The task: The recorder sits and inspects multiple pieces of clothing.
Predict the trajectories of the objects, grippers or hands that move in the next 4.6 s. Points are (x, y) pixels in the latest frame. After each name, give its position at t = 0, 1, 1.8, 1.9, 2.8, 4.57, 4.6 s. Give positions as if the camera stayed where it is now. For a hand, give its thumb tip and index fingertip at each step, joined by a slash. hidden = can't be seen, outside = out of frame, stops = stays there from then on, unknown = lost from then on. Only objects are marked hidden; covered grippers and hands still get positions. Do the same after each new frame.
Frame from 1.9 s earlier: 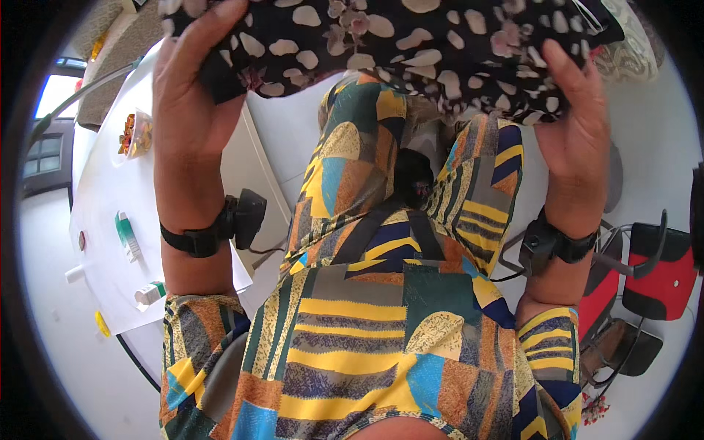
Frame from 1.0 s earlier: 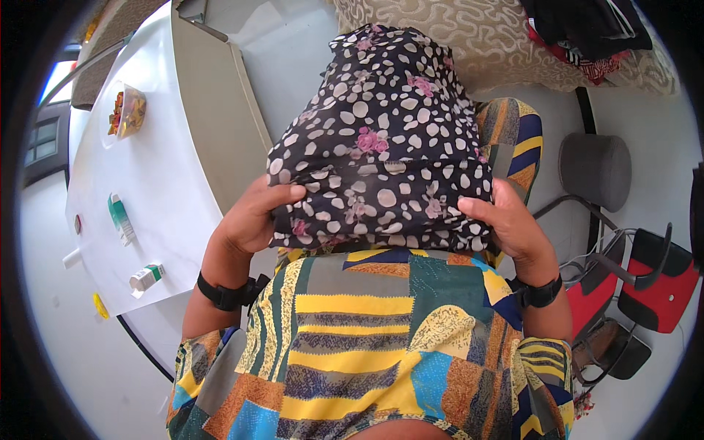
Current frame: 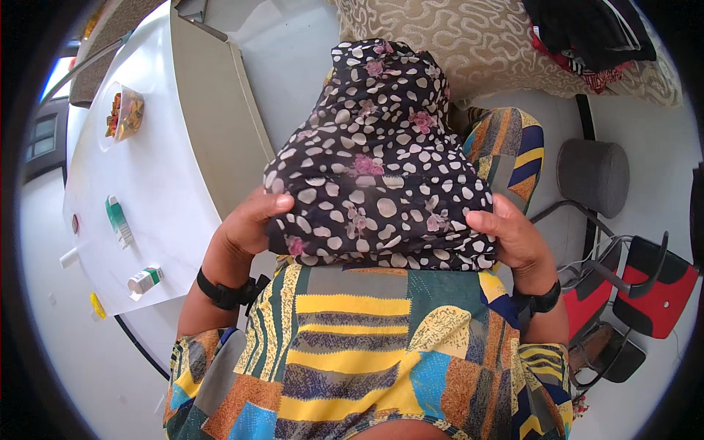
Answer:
black floral garment with white spots: (378, 170) (389, 79) (375, 79) (373, 80) (482, 97) (620, 31) (617, 30)
left hand: (290, 200)/(321, 176) (329, 71)/(333, 79) (331, 74)/(335, 55) (328, 77)/(336, 55) (363, 96)/(379, 72) (323, 45)/(357, 41) (323, 45)/(359, 41)
right hand: (469, 215)/(448, 196) (445, 82)/(431, 84) (449, 92)/(436, 81) (448, 94)/(437, 82) (540, 138)/(503, 93) (643, 84)/(643, 88) (644, 87)/(645, 96)

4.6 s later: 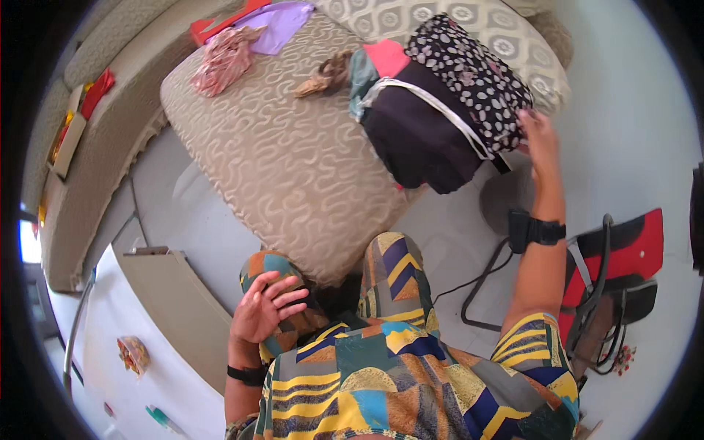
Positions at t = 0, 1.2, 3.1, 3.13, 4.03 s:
black floral garment with white spots: (473, 77) (465, 80) (463, 60) stops
pink floral garment: (224, 60) (224, 60) (224, 60) (224, 60) (222, 78)
left hand: (258, 294)/(277, 273) (302, 207)/(317, 206) (277, 216)/(277, 211) (274, 217)/(274, 212) (250, 213)/(252, 206)
right hand: (522, 113)/(531, 112) (436, 44)/(443, 22) (287, 53)/(281, 27) (289, 55)/(283, 27) (248, 64)/(248, 45)

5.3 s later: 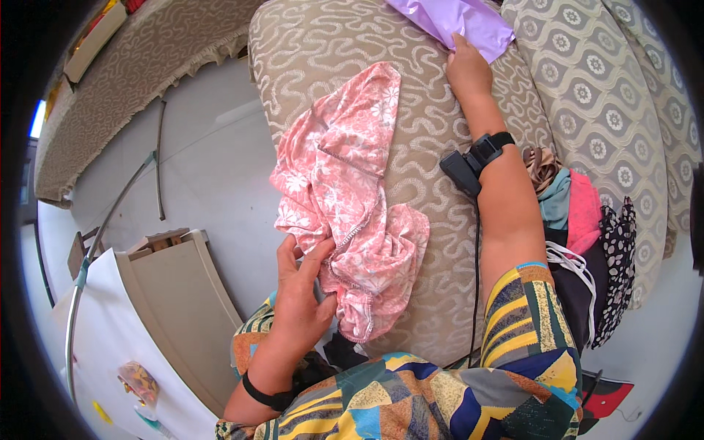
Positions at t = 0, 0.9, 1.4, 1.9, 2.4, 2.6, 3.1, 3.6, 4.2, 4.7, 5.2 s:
pink floral garment: (347, 203) (345, 210) (342, 210) (376, 271) (479, 438) outside outside outside outside outside outside
purple plastic bag: (460, 20) (453, 39) (453, 39) (453, 39) (453, 39) (453, 39) hidden hidden hidden hidden hidden
left hand: (333, 291)/(330, 244) (341, 292)/(335, 246) (340, 288)/(337, 240) (354, 278)/(347, 261) (324, 313)/(337, 301) (313, 331)/(335, 323) outside outside outside outside outside
right hand: (451, 50)/(457, 35) (358, 68)/(368, 32) (364, 107)/(368, 80) (451, 236)/(448, 207) (604, 373)/(616, 344) (604, 400)/(611, 391) (582, 423)/(588, 412) (557, 425)/(560, 411) outside outside outside/(517, 438)

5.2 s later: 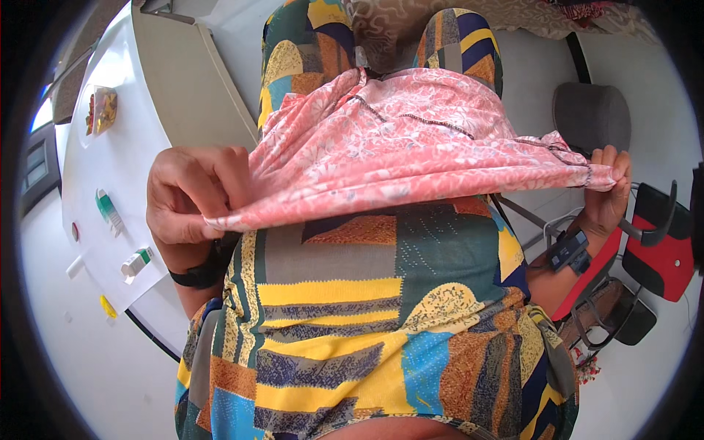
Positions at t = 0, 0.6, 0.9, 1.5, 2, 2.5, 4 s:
pink floral garment: (396, 152) (406, 63) (397, 62) (408, 63) (429, 50) (423, 19) (135, 60)
left hand: (224, 249)/(215, 229) (232, 40)/(239, 41) (225, 42)/(238, 37) (243, 46)/(252, 40) (393, 47)/outside outside unknown
right hand: (626, 181)/(613, 176) (587, 76)/(578, 60) (562, 47)/(549, 35) (547, 31)/(533, 15) (472, 29)/outside (525, 10)/outside (437, 13)/(426, 13)

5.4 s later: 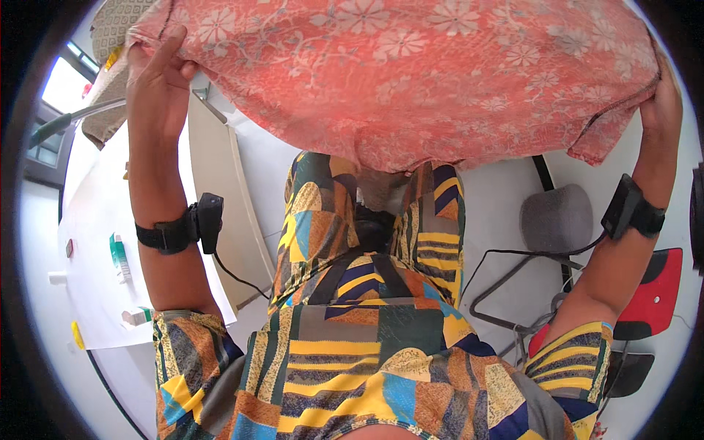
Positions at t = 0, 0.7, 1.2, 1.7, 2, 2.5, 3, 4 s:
pink floral garment: (401, 77) (394, 88) (435, 128) (429, 158) (408, 134) (402, 113) (406, 108) (397, 145)
left hand: (175, 34)/(166, 16) (182, 57)/(189, 48) (324, 131)/(327, 108) (411, 139)/(416, 102) (376, 83)/(381, 66) (279, 33)/(293, 15) (304, 59)/(306, 45) (403, 106)/(395, 89)

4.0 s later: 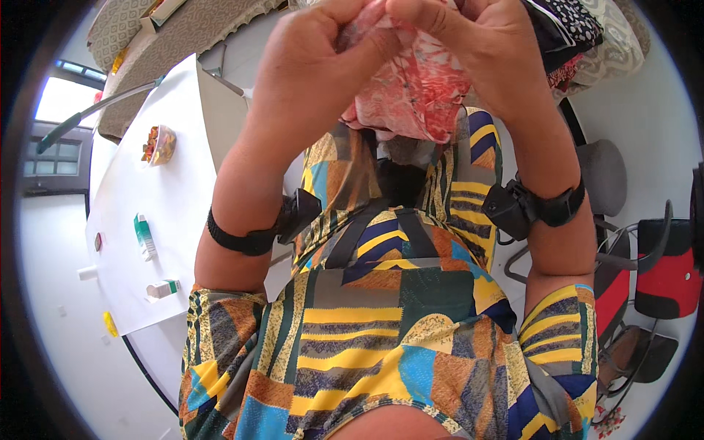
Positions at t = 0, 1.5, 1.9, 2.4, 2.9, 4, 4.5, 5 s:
pink floral garment: (409, 82) (322, 64) (286, 57) (264, 63) (294, 79) (412, 22) (421, 47) (360, 52)
left hand: (412, 36)/(401, 22) outside outside (151, 28)/(138, 13) unknown
right hand: outside (372, 92)/(367, 84) (334, 117)/(330, 103) (379, 108)/(378, 86) (475, 80)/(474, 74) unknown

